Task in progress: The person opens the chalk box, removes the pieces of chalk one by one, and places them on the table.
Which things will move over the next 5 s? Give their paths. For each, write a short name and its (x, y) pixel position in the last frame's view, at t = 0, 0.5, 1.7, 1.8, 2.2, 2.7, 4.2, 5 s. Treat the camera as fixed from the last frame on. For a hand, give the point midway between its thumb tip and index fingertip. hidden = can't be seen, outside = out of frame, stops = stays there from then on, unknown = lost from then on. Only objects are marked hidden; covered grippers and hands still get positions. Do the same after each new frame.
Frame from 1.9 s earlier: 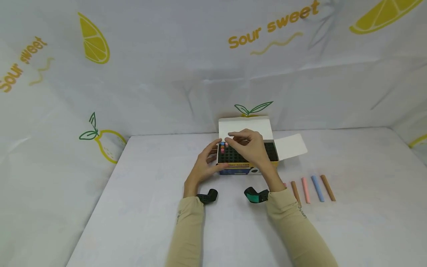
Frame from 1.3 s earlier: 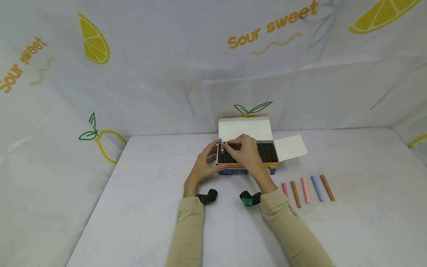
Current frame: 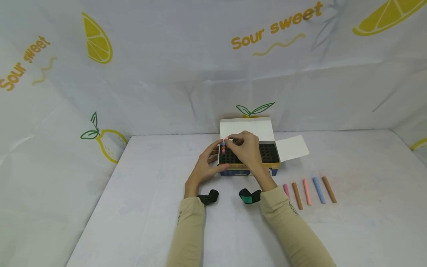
light pink chalk stick: (226, 142) (226, 140) (253, 151) (259, 153) (289, 157) (339, 172) (343, 187) (342, 188)
right hand: (231, 140) (230, 140) (258, 146) (264, 149) (293, 156) (342, 164) (344, 177) (340, 177)

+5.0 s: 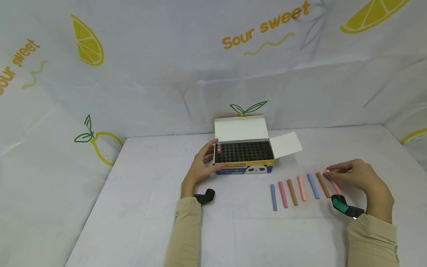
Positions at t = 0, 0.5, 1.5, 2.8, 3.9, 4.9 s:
dark pink chalk stick: (220, 151) (220, 151) (220, 151) (219, 151) (217, 142) (253, 150)
right hand: (334, 172) (336, 163) (260, 134) (224, 152) (220, 141) (255, 148)

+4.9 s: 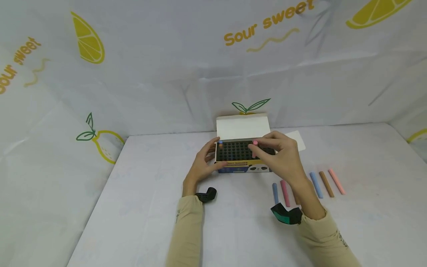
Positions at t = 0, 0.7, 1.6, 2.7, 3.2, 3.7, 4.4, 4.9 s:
dark pink chalk stick: (255, 149) (317, 154) (353, 180) (349, 180) stops
right hand: (257, 147) (321, 151) (356, 170) (350, 170) (350, 170) (351, 167) (330, 134) (264, 132)

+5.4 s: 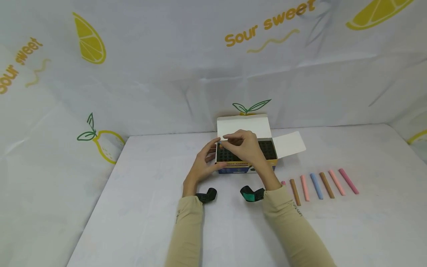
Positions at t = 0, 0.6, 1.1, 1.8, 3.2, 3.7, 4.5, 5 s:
brown chalk stick: (222, 146) (221, 146) (221, 146) (219, 142) (254, 145) (280, 144) (341, 147) (366, 173)
right hand: (228, 141) (225, 147) (225, 145) (223, 140) (261, 138) (288, 137) (352, 140) (375, 164)

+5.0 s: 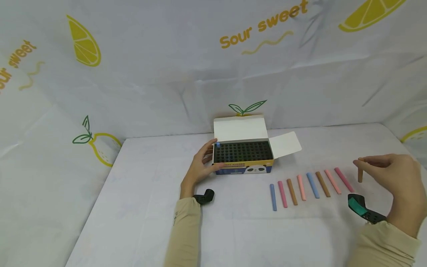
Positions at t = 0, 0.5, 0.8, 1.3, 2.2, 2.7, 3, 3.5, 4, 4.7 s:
brown chalk stick: (360, 171) (360, 178) (357, 178) stops
right hand: (369, 162) (365, 168) (359, 168) (358, 171) (352, 144) (311, 129) (266, 132) (226, 139) (222, 144) (223, 142)

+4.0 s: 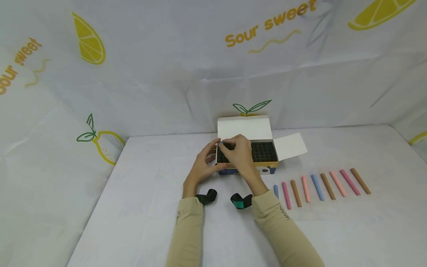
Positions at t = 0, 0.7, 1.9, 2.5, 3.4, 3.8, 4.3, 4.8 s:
blue chalk stick: (222, 143) (223, 141) (221, 137) (237, 139) (310, 149) (351, 158) (384, 179) (373, 174)
right hand: (226, 144) (226, 141) (223, 133) (242, 132) (318, 141) (360, 150) (394, 170) (378, 168)

